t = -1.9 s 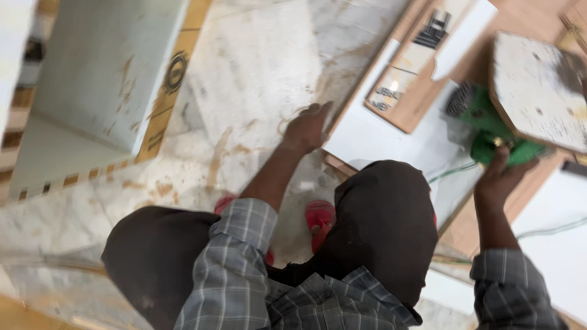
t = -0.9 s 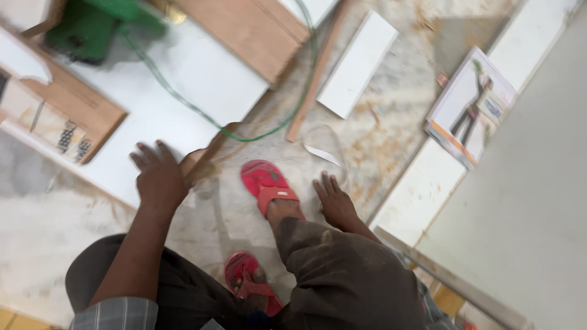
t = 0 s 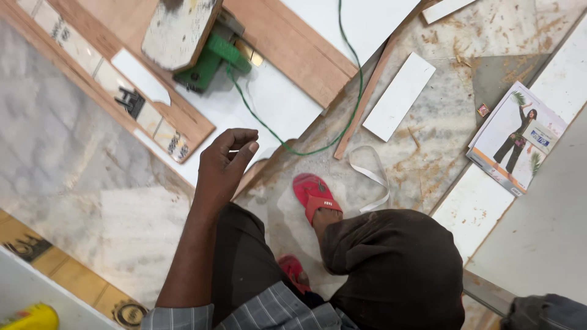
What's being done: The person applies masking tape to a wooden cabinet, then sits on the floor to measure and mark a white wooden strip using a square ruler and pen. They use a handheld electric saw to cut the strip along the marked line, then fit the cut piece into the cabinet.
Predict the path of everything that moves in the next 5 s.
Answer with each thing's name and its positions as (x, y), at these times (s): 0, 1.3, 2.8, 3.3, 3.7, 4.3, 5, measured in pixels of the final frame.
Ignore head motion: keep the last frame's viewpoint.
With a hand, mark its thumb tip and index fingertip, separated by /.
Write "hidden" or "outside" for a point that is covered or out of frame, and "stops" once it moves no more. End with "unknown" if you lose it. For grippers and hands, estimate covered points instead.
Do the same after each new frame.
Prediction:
long white strip with printed back: (90, 62) outside hidden hidden hidden hidden hidden
left hand: (256, 144)/(256, 133) (78, 186)/(54, 192) unknown
right hand: (355, 201)/(347, 198) (243, 201)/(234, 193) unknown

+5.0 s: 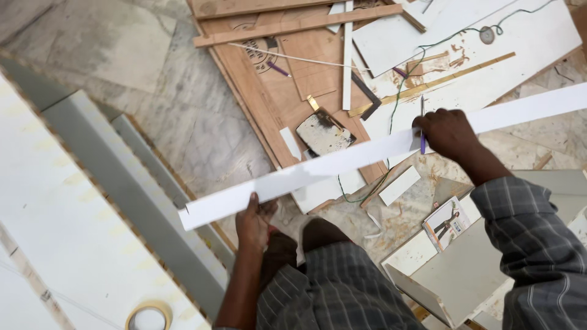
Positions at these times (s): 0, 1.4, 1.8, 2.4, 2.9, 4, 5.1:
green electric saw with white base plate: (325, 135) (325, 135) (325, 135) (333, 140) (325, 137) (376, 150) (376, 148)
long white strip with printed back: (394, 145) (301, 122) stops
purple-capped pen: (423, 130) (376, 113) (386, 115) (342, 155) (333, 149) (395, 177) hidden
small white laminate scrap with broken tip: (290, 143) (290, 143) (290, 143) (290, 143) (290, 143) (290, 143) (316, 136)
left hand: (253, 194)/(260, 191) (263, 211)/(258, 215) (267, 216)/(261, 213) (305, 164)/(287, 151) (303, 153)/(288, 142) (317, 158)/(308, 146) (317, 158)/(315, 147)
right hand: (425, 131)/(418, 128) (365, 111)/(377, 112) (381, 110)/(386, 110) (337, 153)/(343, 143) (327, 149)/(333, 144) (388, 173)/(391, 168) (383, 124)/(378, 117)

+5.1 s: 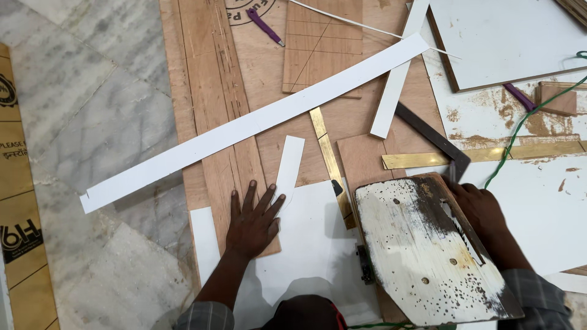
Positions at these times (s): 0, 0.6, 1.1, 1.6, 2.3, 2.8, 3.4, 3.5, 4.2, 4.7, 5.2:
long white strip with printed back: (259, 121) (259, 121) (237, 138) (224, 223) (220, 242) (231, 235) (236, 197) (239, 197) (242, 209) (245, 208) (252, 207)
dark metal square ruler: (440, 142) (418, 225) outside (258, 261) (235, 231) (243, 229) (239, 186) (239, 186) (261, 194) (246, 189) (235, 188)
purple-capped pen: hidden hidden outside (226, 301) (205, 296) (268, 277) (258, 235) (261, 236) (278, 250) (266, 243) (263, 242)
left hand: (278, 222)/(282, 197) (277, 217)/(277, 190) (207, 169)/(207, 140) (168, 251)/(180, 220) (197, 251)/(209, 228) (216, 244)/(224, 216) (214, 205)/(225, 178) (217, 204)/(225, 179) (223, 220)/(232, 196) (225, 218)/(231, 197) (216, 219)/(228, 200)

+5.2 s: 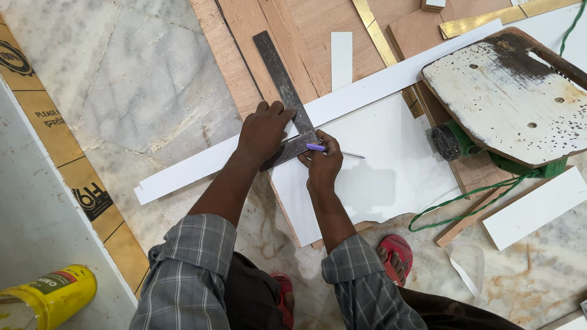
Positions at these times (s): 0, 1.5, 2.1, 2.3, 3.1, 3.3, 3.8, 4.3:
long white strip with printed back: (321, 111) (332, 106) (332, 104) (330, 105) (324, 108) stops
purple-capped pen: (334, 151) (332, 152) (332, 151) (332, 152) (332, 150) (335, 147) (376, 119) (337, 112)
left hand: (284, 135)/(292, 113) (297, 155)/(304, 118) stops
right hand: (313, 151)/(315, 133) (311, 148)/(313, 133) (312, 148)/(313, 132) (312, 147)/(313, 132) (313, 148)/(313, 132) (319, 142)/(322, 128) (370, 106)/(366, 89) (336, 104)/(325, 103)

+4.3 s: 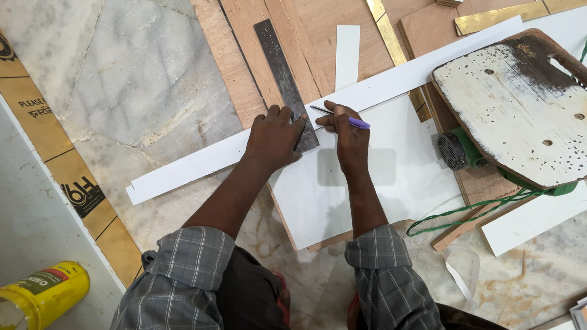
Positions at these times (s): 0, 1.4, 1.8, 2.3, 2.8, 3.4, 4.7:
long white strip with printed back: (325, 108) (325, 108) (325, 108) (325, 108) (325, 108) (324, 113) (314, 115)
purple-capped pen: (340, 116) (342, 119) (330, 122) (361, 136) (323, 160) (321, 160) (327, 153)
left hand: (297, 159)/(302, 118) (296, 158)/(302, 118) (296, 157)/(302, 118) (295, 156)/(302, 119) (297, 155)/(302, 120) (261, 138)/(256, 124) (266, 123)/(265, 120)
right hand: (339, 109)/(328, 105) (337, 118)/(327, 110) (326, 120)/(318, 110) (352, 124)/(343, 140) (314, 143)/(315, 151) (311, 142)/(310, 144) (316, 142)/(313, 144)

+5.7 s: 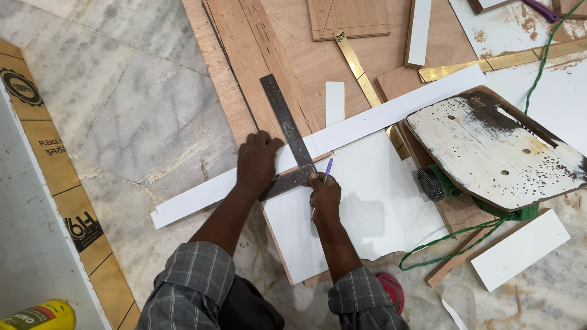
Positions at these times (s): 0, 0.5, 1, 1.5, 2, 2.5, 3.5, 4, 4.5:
green electric saw with white base plate: (493, 153) (493, 153) (493, 153) (493, 153) (493, 153) (493, 153) (492, 149) (482, 141) (422, 160)
purple-capped pen: (323, 183) (324, 183) (323, 186) (322, 187) (323, 186) (323, 182) (337, 204) stops
left hand: (278, 157)/(282, 145) (291, 163)/(294, 144) (291, 165)/(296, 148) (292, 167)/(297, 151) (294, 171)/(297, 156) (303, 188)/(301, 152) (302, 188)/(301, 155) (302, 189)/(303, 157) (297, 183)/(302, 158)
right hand: (312, 173)/(310, 176) (312, 173)/(310, 176) (311, 174)/(310, 177) (311, 174)/(309, 177) (311, 173)/(309, 177) (316, 174)/(316, 177) (501, 208)/(478, 207) (511, 179)/(503, 173) (440, 164)/(436, 146)

